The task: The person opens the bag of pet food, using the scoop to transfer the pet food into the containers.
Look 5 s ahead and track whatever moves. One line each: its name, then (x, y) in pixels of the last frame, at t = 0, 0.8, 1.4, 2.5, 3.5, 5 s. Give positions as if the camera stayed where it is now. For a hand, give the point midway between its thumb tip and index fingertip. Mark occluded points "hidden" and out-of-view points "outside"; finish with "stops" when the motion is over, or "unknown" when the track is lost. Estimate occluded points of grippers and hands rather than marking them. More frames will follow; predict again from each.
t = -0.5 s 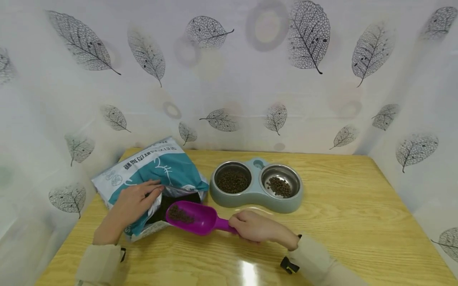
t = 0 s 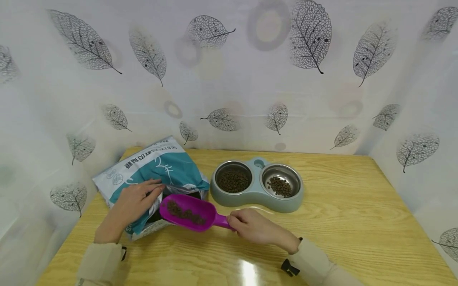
purple plastic scoop: (196, 215) (225, 195) (274, 184) (301, 175) (260, 198) (198, 214)
right hand: (230, 226) (257, 212) (301, 201) (327, 192) (292, 213) (217, 222)

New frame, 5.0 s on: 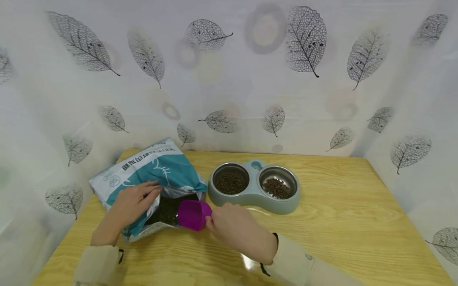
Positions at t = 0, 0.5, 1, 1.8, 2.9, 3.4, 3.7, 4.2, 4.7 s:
purple plastic scoop: (195, 215) (188, 212) (190, 212) (194, 216) (274, 187) (300, 185) (302, 184) (299, 183) (298, 182)
right hand: (215, 223) (210, 213) (213, 216) (226, 222) (303, 206) (328, 202) (329, 201) (325, 201) (321, 201)

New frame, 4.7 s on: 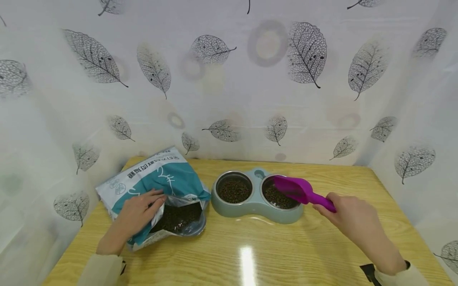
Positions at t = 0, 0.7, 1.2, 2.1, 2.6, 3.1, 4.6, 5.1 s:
purple plastic scoop: (300, 191) (290, 192) (252, 214) (208, 227) (198, 219) (192, 221) (203, 226) (206, 220)
right hand: (324, 210) (315, 212) (284, 231) (230, 244) (210, 248) (216, 231) (234, 240) (239, 236)

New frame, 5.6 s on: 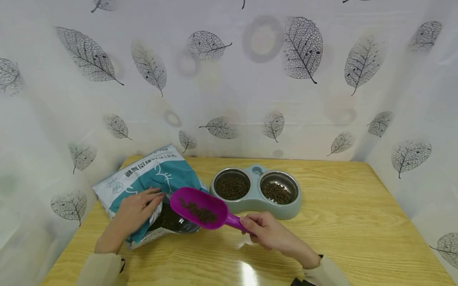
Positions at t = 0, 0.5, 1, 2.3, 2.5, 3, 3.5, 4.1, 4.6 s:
purple plastic scoop: (208, 211) (231, 200) (273, 191) (293, 189) (294, 189) (290, 188) (248, 209) (210, 218) (197, 219)
right hand: (242, 229) (263, 219) (298, 210) (313, 208) (314, 210) (311, 210) (278, 226) (237, 232) (219, 222)

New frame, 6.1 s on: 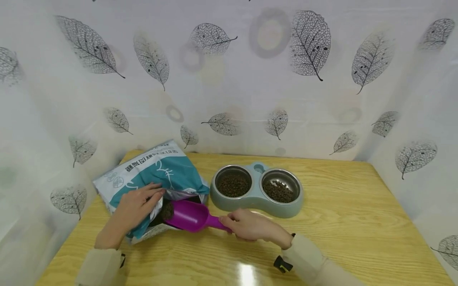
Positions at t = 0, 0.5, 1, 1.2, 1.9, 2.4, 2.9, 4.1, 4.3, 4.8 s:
purple plastic scoop: (192, 217) (200, 223) (206, 208) (221, 201) (292, 183) (302, 180) (302, 177) (209, 220) (202, 219) (190, 216)
right hand: (224, 229) (234, 235) (243, 227) (258, 222) (320, 200) (325, 196) (324, 197) (240, 229) (231, 224) (210, 214)

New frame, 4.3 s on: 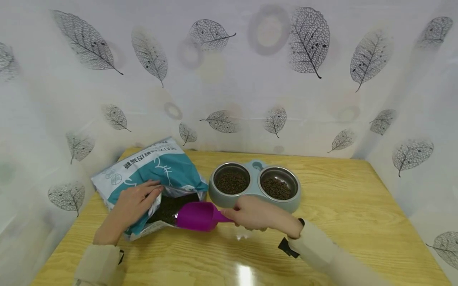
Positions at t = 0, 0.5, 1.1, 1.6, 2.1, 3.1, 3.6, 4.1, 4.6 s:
purple plastic scoop: (200, 216) (188, 213) (190, 214) (198, 214) (208, 208) (273, 178) (300, 175) (299, 172) (293, 170)
right hand: (229, 221) (209, 211) (220, 219) (233, 221) (246, 218) (303, 198) (324, 192) (319, 191) (314, 190)

